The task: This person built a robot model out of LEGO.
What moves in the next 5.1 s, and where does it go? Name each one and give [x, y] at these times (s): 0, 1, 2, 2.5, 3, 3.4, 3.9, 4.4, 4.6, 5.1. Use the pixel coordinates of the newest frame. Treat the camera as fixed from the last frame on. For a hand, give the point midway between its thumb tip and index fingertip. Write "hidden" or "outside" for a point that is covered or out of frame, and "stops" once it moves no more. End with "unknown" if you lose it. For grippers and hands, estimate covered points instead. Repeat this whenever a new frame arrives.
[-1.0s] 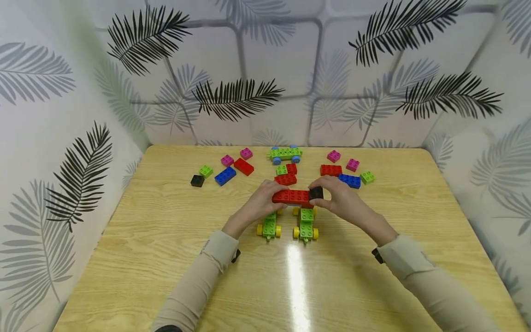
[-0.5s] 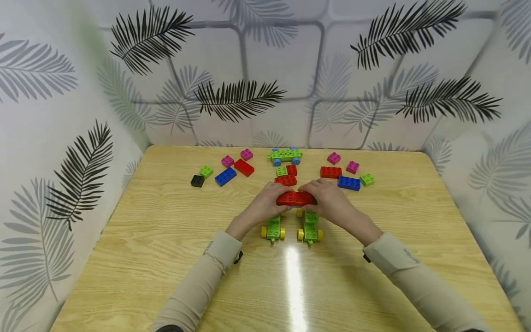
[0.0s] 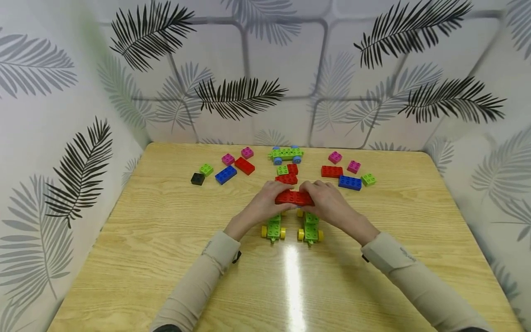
small black square brick: [197, 179] [200, 178] [232, 180] [267, 193] stops
left hand: [292, 193] [208, 174] [238, 178] [271, 190] [273, 193] stops

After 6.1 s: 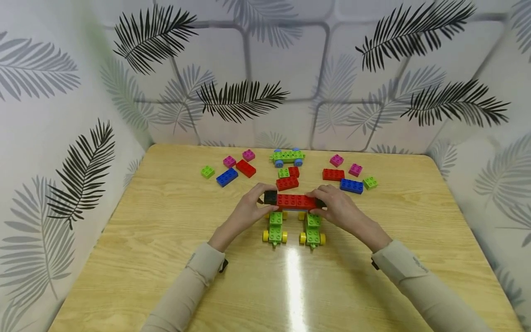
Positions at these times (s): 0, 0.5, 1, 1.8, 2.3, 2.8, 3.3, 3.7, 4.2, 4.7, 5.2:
small lime green square brick: [207, 172] [207, 172] [207, 172] [210, 170] [216, 163] [280, 181] [289, 196] stops
left hand: [278, 196] [279, 195] [266, 177] [218, 165] [225, 161] [282, 180] [292, 195] stops

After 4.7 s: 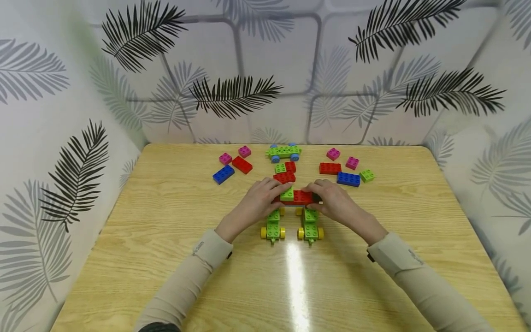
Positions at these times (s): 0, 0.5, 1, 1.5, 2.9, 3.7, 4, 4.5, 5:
small lime green square brick: [368, 175] [368, 175] [368, 175] [365, 176] [312, 185] [300, 192] stops
right hand: [303, 198] [303, 198] [301, 193] [355, 166] [308, 185] [295, 193] stops

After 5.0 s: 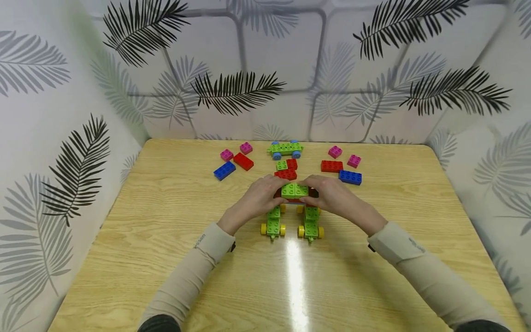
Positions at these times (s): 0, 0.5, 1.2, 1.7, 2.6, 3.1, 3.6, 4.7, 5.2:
blue rectangular brick: [350, 177] [350, 177] [350, 177] [350, 177] [350, 177] [350, 177] [349, 176] [344, 167] [296, 188]
right hand: [298, 192] [298, 193] [299, 194] [298, 194] [296, 190] [299, 190] [335, 168] [335, 168] [292, 187]

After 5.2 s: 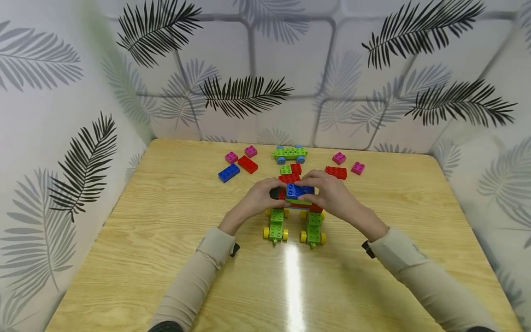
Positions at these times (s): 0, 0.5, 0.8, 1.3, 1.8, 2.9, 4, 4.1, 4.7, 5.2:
blue rectangular brick: [229, 172] [229, 172] [229, 172] [229, 172] [229, 172] [231, 170] [291, 178] [296, 183] [303, 189] [302, 189]
left hand: [288, 193] [289, 194] [289, 194] [289, 194] [288, 195] [236, 169] [293, 177] [298, 181] [303, 188] [303, 188]

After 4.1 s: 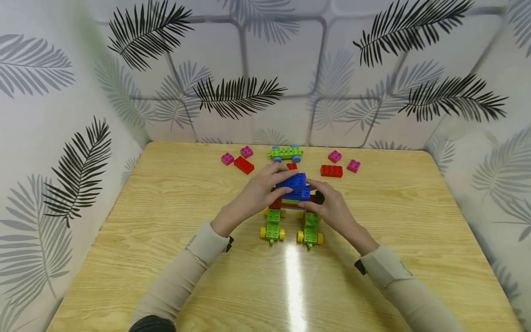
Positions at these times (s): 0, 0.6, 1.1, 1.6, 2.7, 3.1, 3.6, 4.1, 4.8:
left hand: [293, 181] [298, 187] [299, 187] [299, 188] [293, 188] [293, 188] [294, 188] [271, 168] [265, 174]

